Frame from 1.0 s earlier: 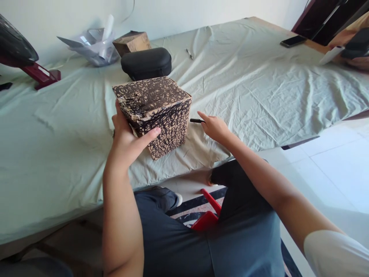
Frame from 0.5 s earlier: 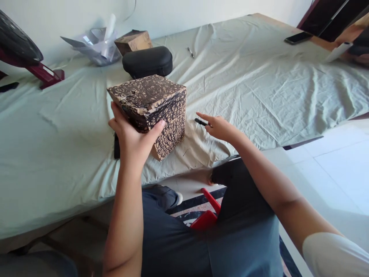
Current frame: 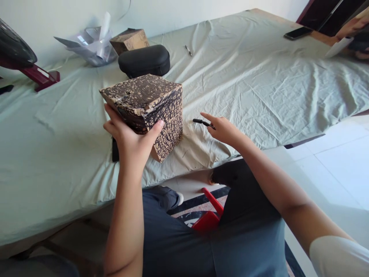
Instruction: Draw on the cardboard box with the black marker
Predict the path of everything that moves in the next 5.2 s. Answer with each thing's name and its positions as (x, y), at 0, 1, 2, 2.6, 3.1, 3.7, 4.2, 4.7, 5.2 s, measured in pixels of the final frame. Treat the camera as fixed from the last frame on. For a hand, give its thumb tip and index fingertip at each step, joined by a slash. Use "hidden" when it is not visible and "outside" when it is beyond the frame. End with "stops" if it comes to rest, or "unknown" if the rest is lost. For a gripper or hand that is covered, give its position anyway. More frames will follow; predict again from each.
cardboard box with black scribbles: (147, 115) (142, 119) (146, 113) (150, 109) (153, 109) (154, 109) (154, 108) (155, 108) (147, 109)
black marker: (208, 125) (194, 123) (207, 137) (210, 149) (204, 145) (206, 139) (204, 139) stops
left hand: (159, 127)/(107, 100) (173, 124)/(101, 90) (176, 119)/(116, 87) (177, 135)/(133, 111) (172, 130)/(141, 113) (174, 134)/(145, 115) (176, 133)/(145, 114) (177, 131)/(147, 109) (176, 134)/(130, 106)
right hand: (211, 128)/(200, 113) (192, 120)/(190, 110) (186, 126)/(179, 119) (175, 135)/(169, 130) (178, 133)/(175, 132) (180, 128)/(179, 131) (180, 128)/(178, 128) (178, 131)/(179, 133) (182, 129)/(181, 133)

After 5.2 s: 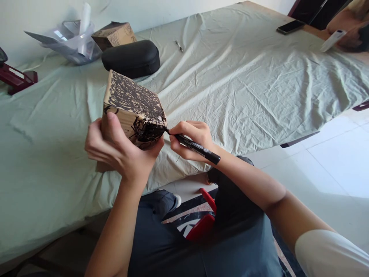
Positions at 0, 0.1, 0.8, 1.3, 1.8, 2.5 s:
cardboard box with black scribbles: (131, 114) (129, 113) (107, 110) (113, 109) (112, 109) (108, 113)
black marker: (194, 146) (194, 137) (201, 121) (207, 126) (200, 126) (201, 116)
black marker cap: hidden hidden (191, 124) (191, 124) (191, 124) (203, 99)
left hand: (167, 139)/(109, 112) (164, 138)/(105, 112) (152, 136)/(68, 107) (150, 136)/(61, 115) (147, 139)/(61, 116) (139, 137)/(58, 114)
right hand: (172, 135)/(172, 140) (175, 128)/(174, 131) (198, 117)/(196, 109) (209, 129)/(207, 127) (199, 128)/(196, 124) (213, 87)/(198, 107)

